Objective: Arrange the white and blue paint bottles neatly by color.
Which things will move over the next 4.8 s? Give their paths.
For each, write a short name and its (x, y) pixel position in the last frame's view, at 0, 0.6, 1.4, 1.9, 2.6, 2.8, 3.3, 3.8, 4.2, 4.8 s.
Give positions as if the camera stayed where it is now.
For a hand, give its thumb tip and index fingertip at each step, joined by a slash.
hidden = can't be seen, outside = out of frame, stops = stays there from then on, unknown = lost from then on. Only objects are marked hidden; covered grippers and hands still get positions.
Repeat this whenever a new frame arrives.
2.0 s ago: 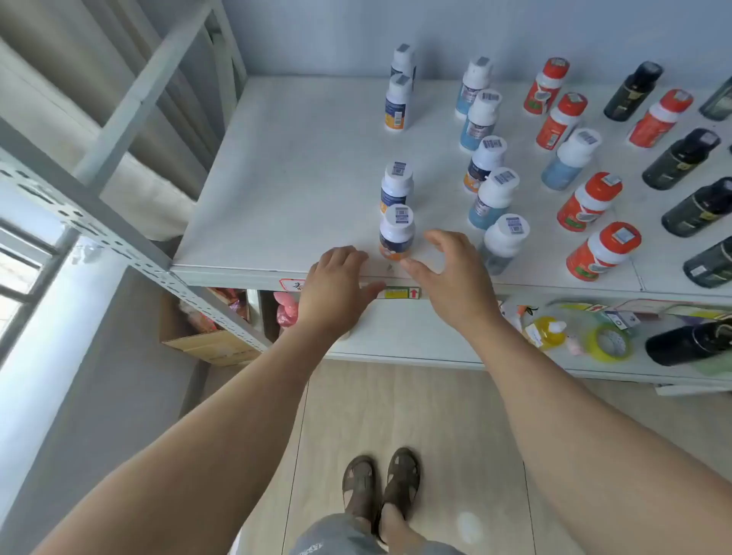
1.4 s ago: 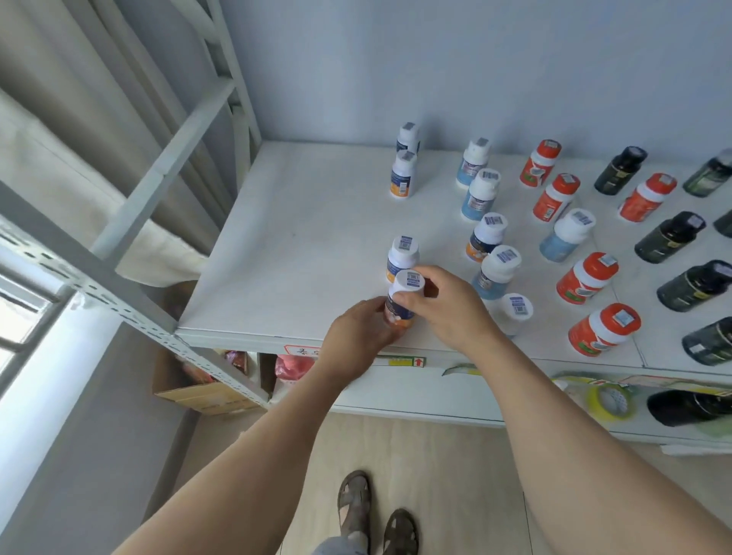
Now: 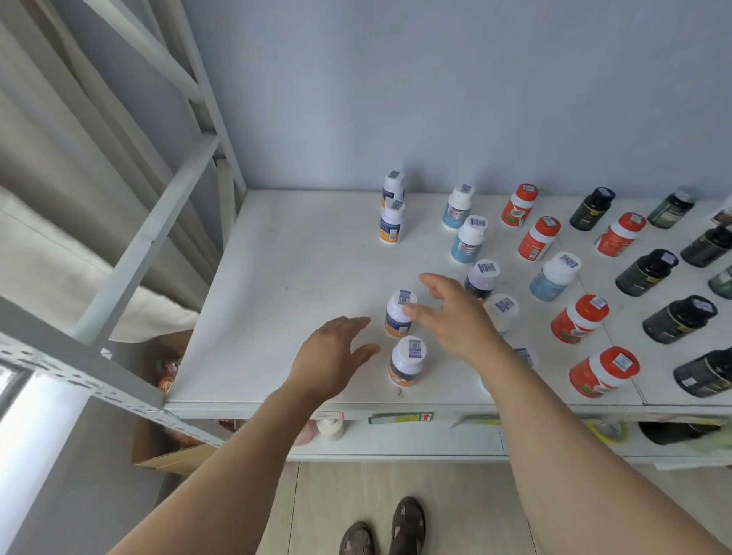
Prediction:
white bottle with navy and orange label: (399, 312) (402, 273) (397, 278) (399, 299) stops
white bottle with navy and orange label: (391, 222) (391, 222) (391, 222) (391, 222) (392, 221) (391, 223) (394, 204) (396, 199) (394, 222) (395, 225)
left hand: (375, 341)/(366, 314) (405, 299)/(402, 286) (389, 295)/(378, 272) (388, 297)/(379, 273) (376, 243)/(363, 224) (381, 241)/(367, 223) (394, 222)/(394, 216) (394, 218)/(393, 213) (382, 233)/(374, 217) (380, 198)/(371, 185)
right hand: (405, 304)/(419, 275) (400, 263)/(403, 250) (394, 274)/(395, 262) (397, 302)/(400, 281) (389, 218)/(395, 206) (388, 218)/(390, 203) (389, 190)/(391, 190) (388, 182)/(392, 185) (391, 218)/(394, 207) (386, 187)/(396, 170)

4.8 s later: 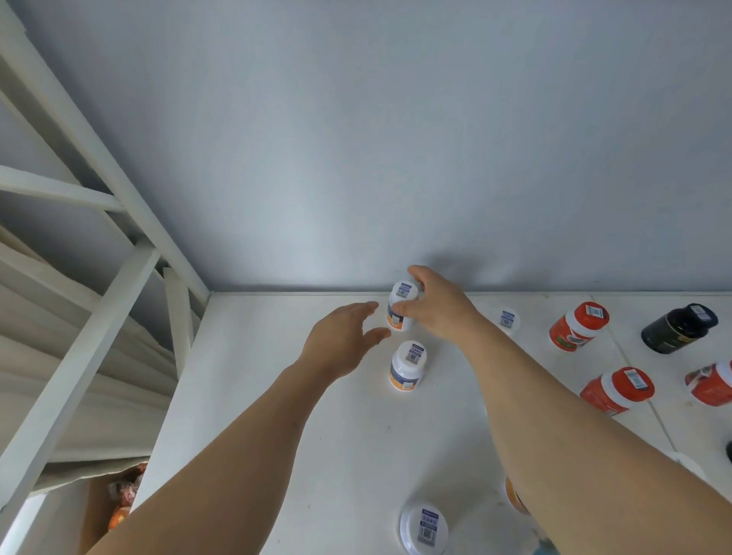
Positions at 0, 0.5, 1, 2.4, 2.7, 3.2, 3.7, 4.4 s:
white bottle with navy and orange label: (401, 306) (404, 284) (408, 275) (410, 311) stops
left hand: (385, 325)/(373, 297) (402, 315)/(396, 296) (406, 307)/(405, 293) (439, 375)/(421, 363) outside/(496, 513) outside outside outside
right hand: (393, 306)/(406, 273) (395, 273)/(408, 274) (398, 259)/(413, 265) (478, 360)/(476, 372) outside/(579, 533) outside outside outside

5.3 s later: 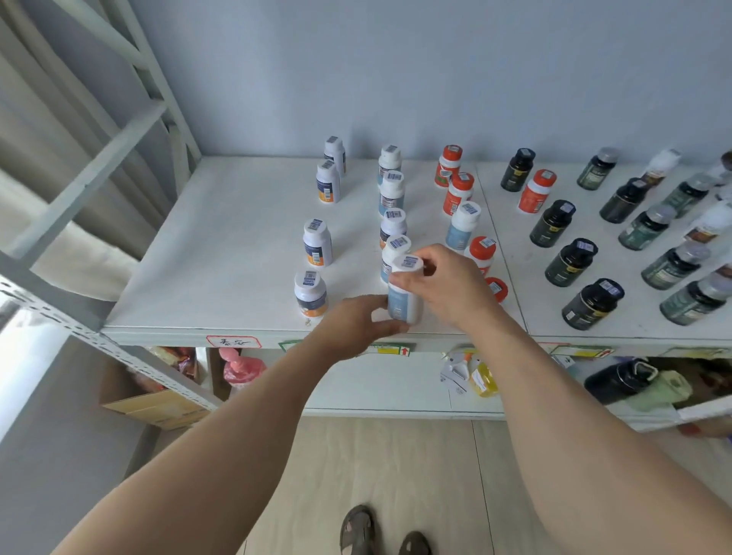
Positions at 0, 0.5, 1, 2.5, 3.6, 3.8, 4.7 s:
white bottle with light blue label: (405, 289) (404, 287) (402, 299) (402, 307) stops
white bottle with light blue label: (395, 253) (395, 253) (395, 253) (397, 224) (395, 262) stops
white bottle with navy and orange label: (392, 224) (392, 224) (392, 224) (392, 224) (392, 224) (393, 224) (399, 188)
left hand: (405, 324)/(398, 303) (408, 318)/(397, 299) (388, 313)/(374, 282) (398, 245)/(391, 234) (377, 237)/(374, 218) (376, 230)/(369, 216) (399, 208)/(395, 206)
right hand: (394, 273)/(409, 259) (394, 266)/(408, 254) (394, 296)/(400, 272) (387, 197)/(397, 192) (392, 211)/(406, 198) (389, 225)/(392, 204) (394, 167)/(403, 178)

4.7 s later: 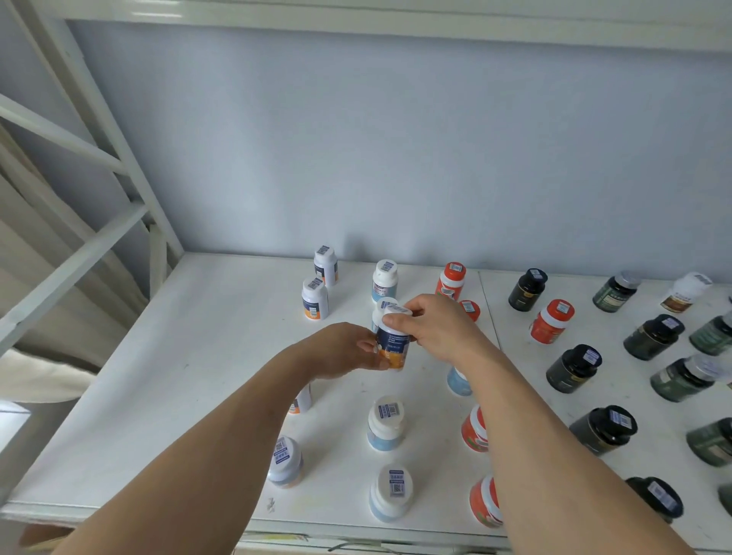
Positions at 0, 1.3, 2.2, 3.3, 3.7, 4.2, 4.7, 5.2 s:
white bottle with navy and orange label: (392, 334) (300, 333) hidden (310, 341) stops
white bottle with light blue label: hidden hidden (382, 319) (392, 303) (386, 317) stops
white bottle with light blue label: (384, 280) (384, 280) (384, 280) (384, 280) (384, 280) (384, 280) (384, 274) (389, 249)
left hand: (391, 362)/(387, 349) (277, 324)/(275, 323) (367, 316)/(364, 299) (388, 325)/(383, 316) (365, 326)/(365, 307) (367, 303)/(366, 286) (371, 287)/(363, 272) (383, 271)/(383, 262)
right hand: (387, 312)/(397, 318) (292, 330)/(304, 315) (379, 318)/(387, 290) (387, 281)/(394, 276) (380, 313)/(388, 295) (390, 275)/(404, 260) (379, 272)/(385, 261) (382, 233)/(393, 234)

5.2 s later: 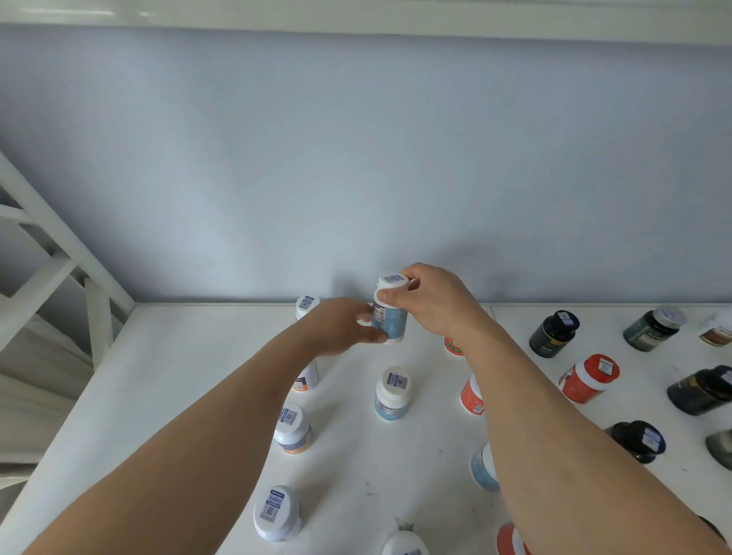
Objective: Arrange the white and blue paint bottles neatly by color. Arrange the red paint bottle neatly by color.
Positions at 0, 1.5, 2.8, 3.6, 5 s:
white bottle with light blue label: (390, 307) (388, 332) stops
left hand: (385, 335)/(382, 317) (378, 348)/(367, 336) outside outside outside
right hand: (382, 290)/(395, 286) (402, 337)/(397, 321) outside outside outside

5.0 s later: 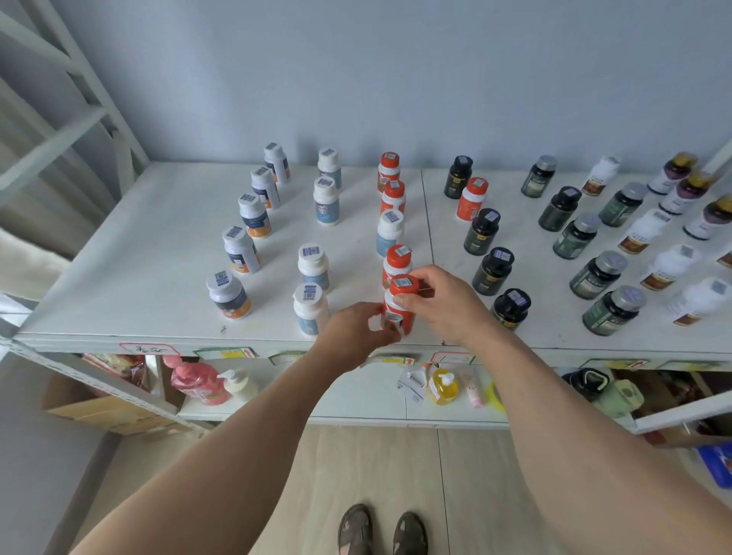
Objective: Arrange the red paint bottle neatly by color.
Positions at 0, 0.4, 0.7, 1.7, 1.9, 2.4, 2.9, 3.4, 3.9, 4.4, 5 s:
red bottle with red cap: (396, 262) (396, 262) (396, 262) (396, 267) (399, 263) (400, 243) (396, 250) (399, 268) stops
white bottle with light blue label: (389, 231) (389, 231) (389, 231) (389, 231) (389, 231) (389, 231) (389, 231) (389, 231) (388, 233) (394, 213) (397, 207)
left hand: (399, 331)/(389, 307) (410, 324)/(400, 307) (401, 326)/(389, 295) (386, 272)/(384, 247) (391, 273)/(381, 246) (400, 255)/(391, 246) (387, 261)/(381, 241) (381, 264)/(380, 240) (376, 236)/(375, 212) (390, 226)/(380, 212) (396, 217)/(388, 210)
right hand: (394, 297)/(404, 278) (399, 275)/(412, 259) (398, 289)/(407, 270) (393, 259)/(398, 232) (394, 257)/(396, 235) (390, 221)/(401, 210) (385, 232)/(395, 218) (390, 262)/(400, 240) (385, 221)/(395, 198) (389, 189)/(397, 181) (392, 176)/(401, 172)

